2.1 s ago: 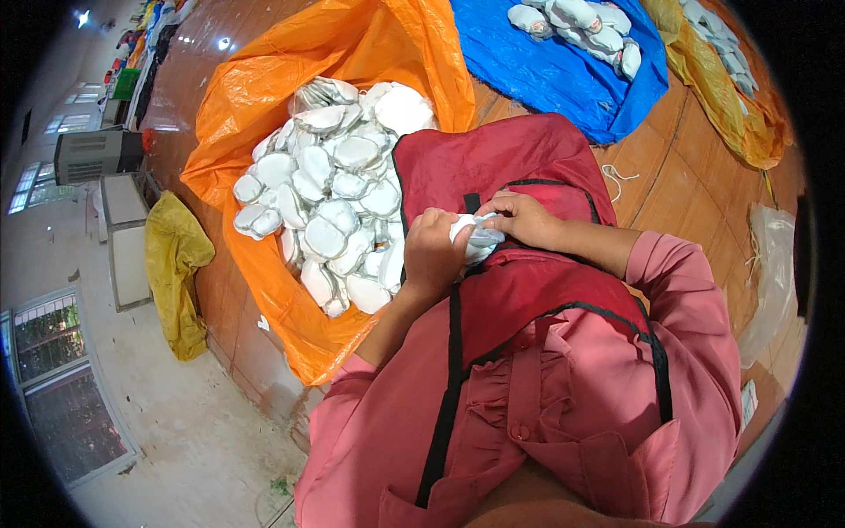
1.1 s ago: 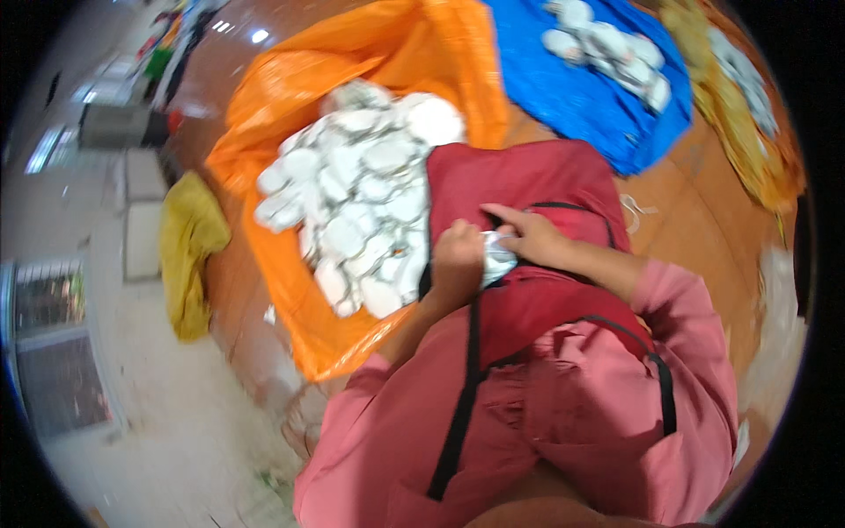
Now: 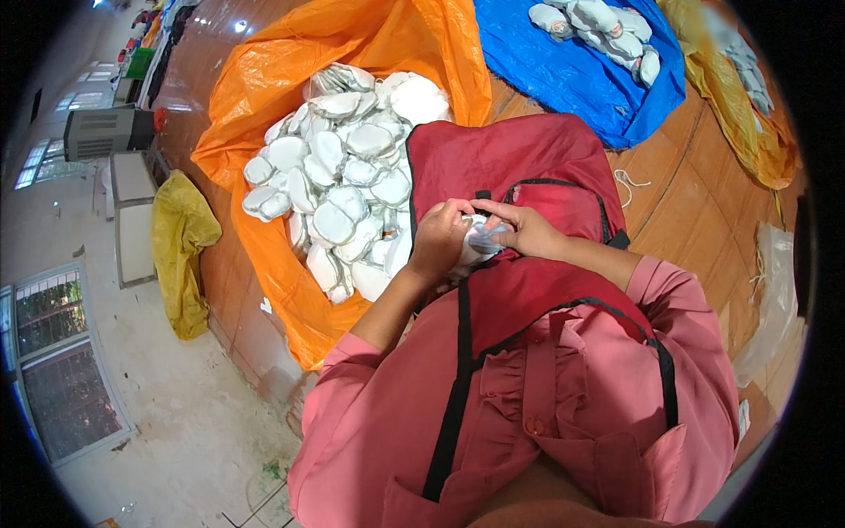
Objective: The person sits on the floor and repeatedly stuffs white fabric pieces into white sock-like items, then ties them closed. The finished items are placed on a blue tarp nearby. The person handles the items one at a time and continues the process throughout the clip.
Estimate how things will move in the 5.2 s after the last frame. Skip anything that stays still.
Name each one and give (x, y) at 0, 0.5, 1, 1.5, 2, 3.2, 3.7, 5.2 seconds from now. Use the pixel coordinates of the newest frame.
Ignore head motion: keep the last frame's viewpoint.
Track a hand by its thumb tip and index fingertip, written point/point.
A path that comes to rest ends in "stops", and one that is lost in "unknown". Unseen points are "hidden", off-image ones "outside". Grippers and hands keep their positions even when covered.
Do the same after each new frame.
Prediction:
white and gray fabric plush toy skin: (481, 242) (479, 245) (476, 245) (496, 245) (456, 183) (447, 207) (457, 211) (466, 163)
left hand: (461, 219)/(464, 211) (460, 213)/(462, 204) (467, 219)/(465, 209) (495, 239)/(491, 230) (490, 228)/(463, 174) (472, 224)/(429, 185) (461, 216)/(437, 185) (468, 168)/(453, 150)
right hand: (495, 241)/(473, 202) (475, 241)/(459, 186) (475, 235)/(452, 186) (506, 241)/(489, 233) (475, 161)/(458, 134) (447, 195)/(450, 209) (462, 184)/(454, 193) (463, 128)/(450, 120)

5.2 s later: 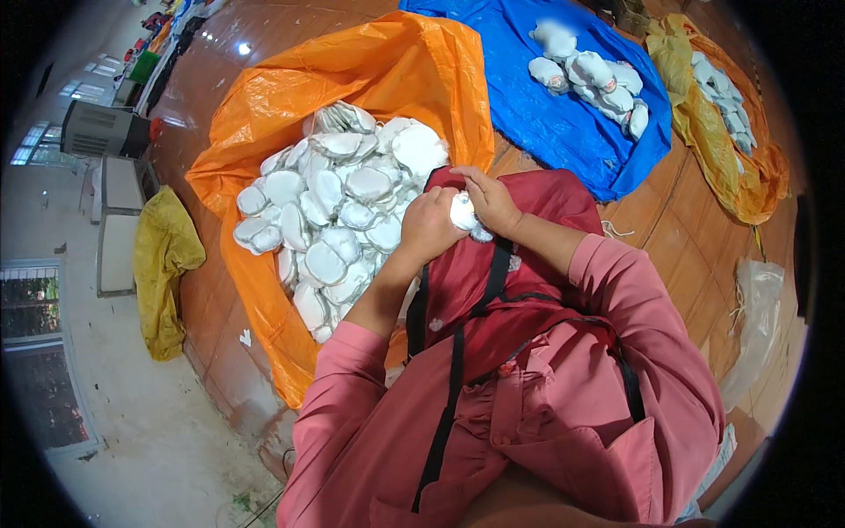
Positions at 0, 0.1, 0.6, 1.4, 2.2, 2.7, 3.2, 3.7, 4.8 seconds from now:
white and gray fabric plush toy skin: (467, 215) (467, 217) (468, 215) (474, 265) (483, 277) (482, 277) (474, 267) (477, 273) (480, 285)
left hand: (469, 220)/(456, 201) (469, 223)/(458, 200) (470, 227)/(456, 197) (457, 229)/(465, 223) (470, 252)/(467, 242) (478, 260)/(467, 242) (461, 257)/(439, 228) (472, 263)/(455, 215) (471, 270)/(470, 264)
right hand: (467, 181)/(455, 172) (469, 183)/(456, 173) (470, 181)/(460, 169) (482, 203)/(470, 220) (475, 216)/(469, 237) (475, 216)/(467, 241) (469, 238)/(458, 224) (467, 245)/(451, 203) (485, 294)/(504, 281)

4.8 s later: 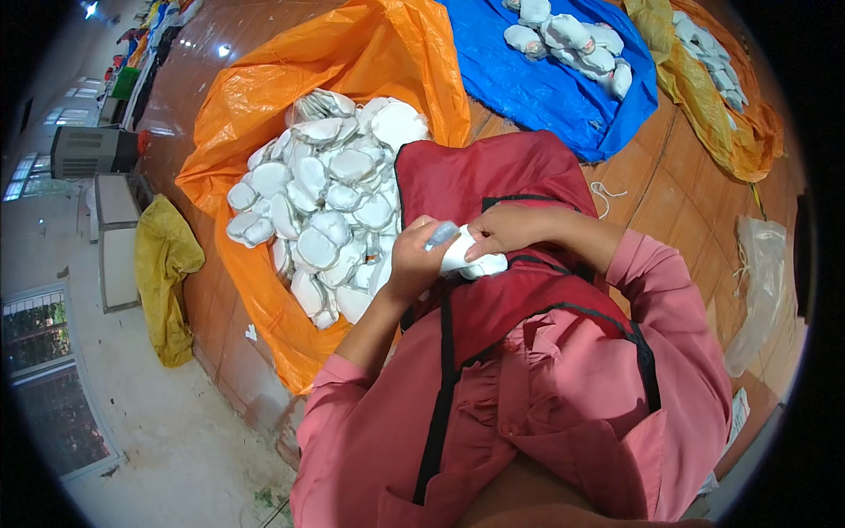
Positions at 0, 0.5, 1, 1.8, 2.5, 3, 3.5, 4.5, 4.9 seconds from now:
white and gray fabric plush toy skin: (463, 252) (430, 223) (418, 210) (426, 213) (408, 198) (435, 181) (450, 178) (441, 176) (436, 175)
left hand: (452, 238)/(451, 232) (410, 191)/(408, 189) (391, 172)/(390, 170) (398, 172)/(398, 169) (377, 158)/(377, 166) (410, 138)/(397, 138) (428, 130)/(417, 129) (421, 129)/(413, 134) (408, 136)/(405, 141)
right hand: (470, 261)/(490, 247) (431, 227)/(451, 233) (426, 222)/(443, 227) (435, 209)/(448, 207) (422, 206)/(435, 215) (446, 172)/(446, 167) (441, 176)/(443, 156) (429, 172)/(436, 154) (433, 174)/(434, 155)

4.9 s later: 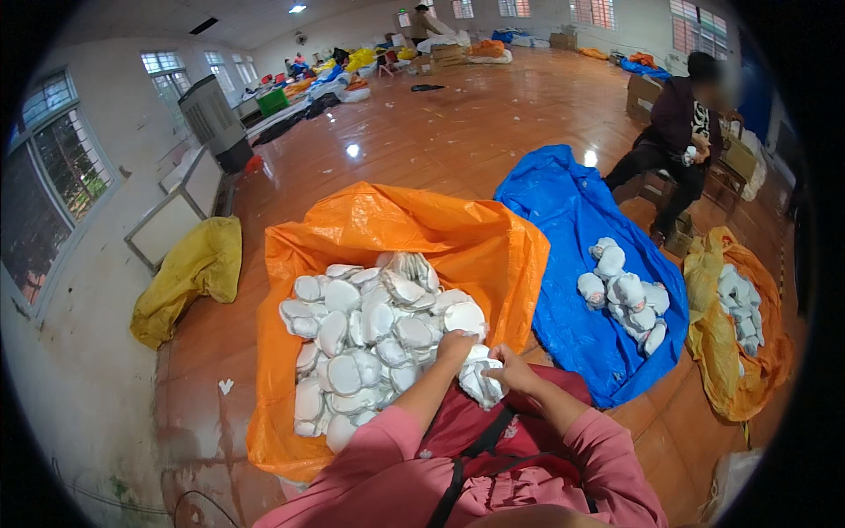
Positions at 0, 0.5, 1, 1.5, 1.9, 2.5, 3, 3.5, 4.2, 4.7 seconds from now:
white and gray fabric plush toy skin: (481, 375) (471, 378) (471, 383) (473, 402) (473, 406) (469, 397) (469, 395) (471, 392) (470, 401) (479, 399)
left hand: (476, 335)/(471, 337) (460, 353)/(458, 349) (474, 369)/(482, 358) (474, 381)/(479, 374) (476, 384)/(482, 375) (474, 376)/(475, 369) (474, 373)/(475, 367) (470, 372)/(470, 366) (480, 388)/(481, 382) (478, 375)/(479, 374)
right hand: (481, 374)/(490, 360) (473, 379)/(479, 362) (475, 385)/(481, 368) (476, 396)/(479, 385) (472, 408)/(475, 389) (474, 399)/(481, 393) (473, 405)/(475, 390) (484, 392)/(487, 378) stops

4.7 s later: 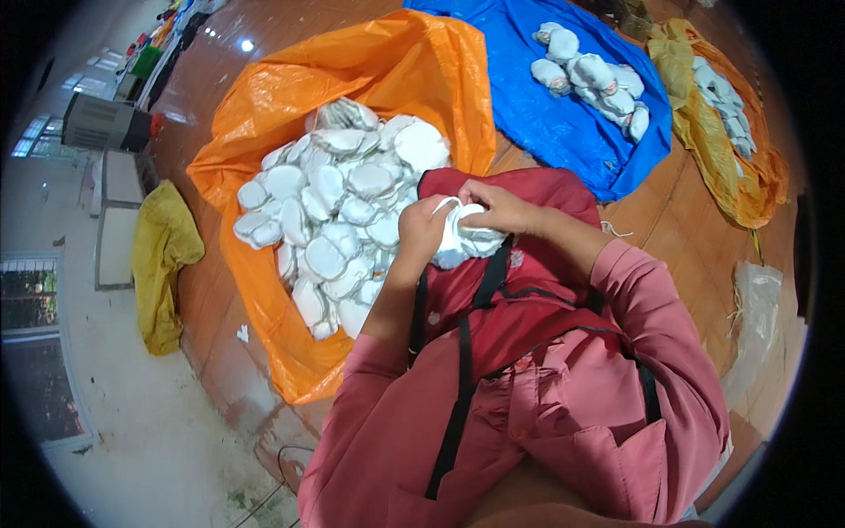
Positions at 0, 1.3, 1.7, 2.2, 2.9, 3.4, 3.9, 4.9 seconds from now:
white and gray fabric plush toy skin: (463, 232) (455, 226) (394, 256) (369, 283) (356, 286) (365, 283) (416, 262) (453, 233)
left hand: (450, 205)/(451, 203) (441, 196)/(443, 199) (357, 247)/(366, 244) (335, 284)/(347, 274) (324, 292)/(334, 283) (331, 288)/(340, 279) (390, 258)/(390, 254) (440, 203)/(441, 204)
right hand: (462, 224)/(463, 208) (455, 214)/(454, 196) (520, 250)/(513, 231) (505, 230)/(505, 232) (431, 248)/(429, 246) (413, 190)/(417, 167) (435, 243)/(422, 231) (447, 235)/(453, 207)

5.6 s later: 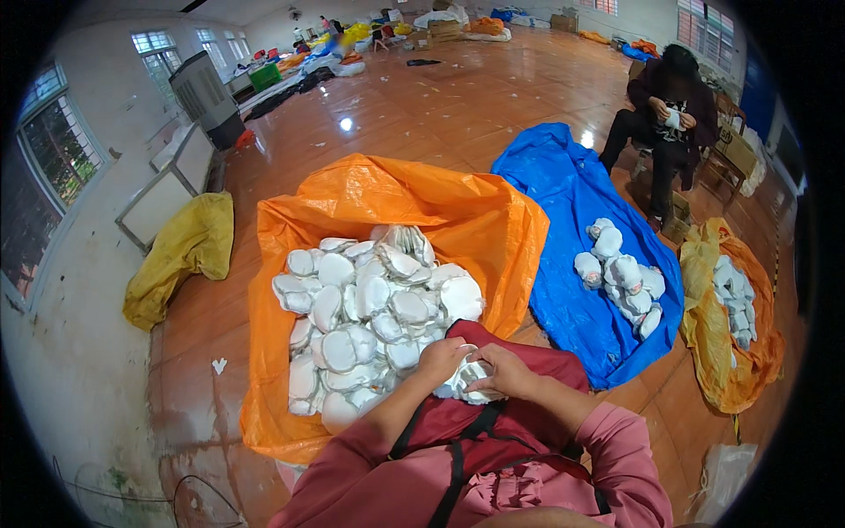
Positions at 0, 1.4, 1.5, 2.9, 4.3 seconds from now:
left hand: (470, 348)/(466, 350) (471, 340)/(462, 354) (470, 340)/(460, 354) (462, 356)/(463, 347) (487, 351)/(486, 348)
right hand: (470, 391)/(470, 361) (473, 382)/(477, 366) (472, 383)/(476, 366) (464, 360)/(472, 354) (499, 381)/(504, 364)

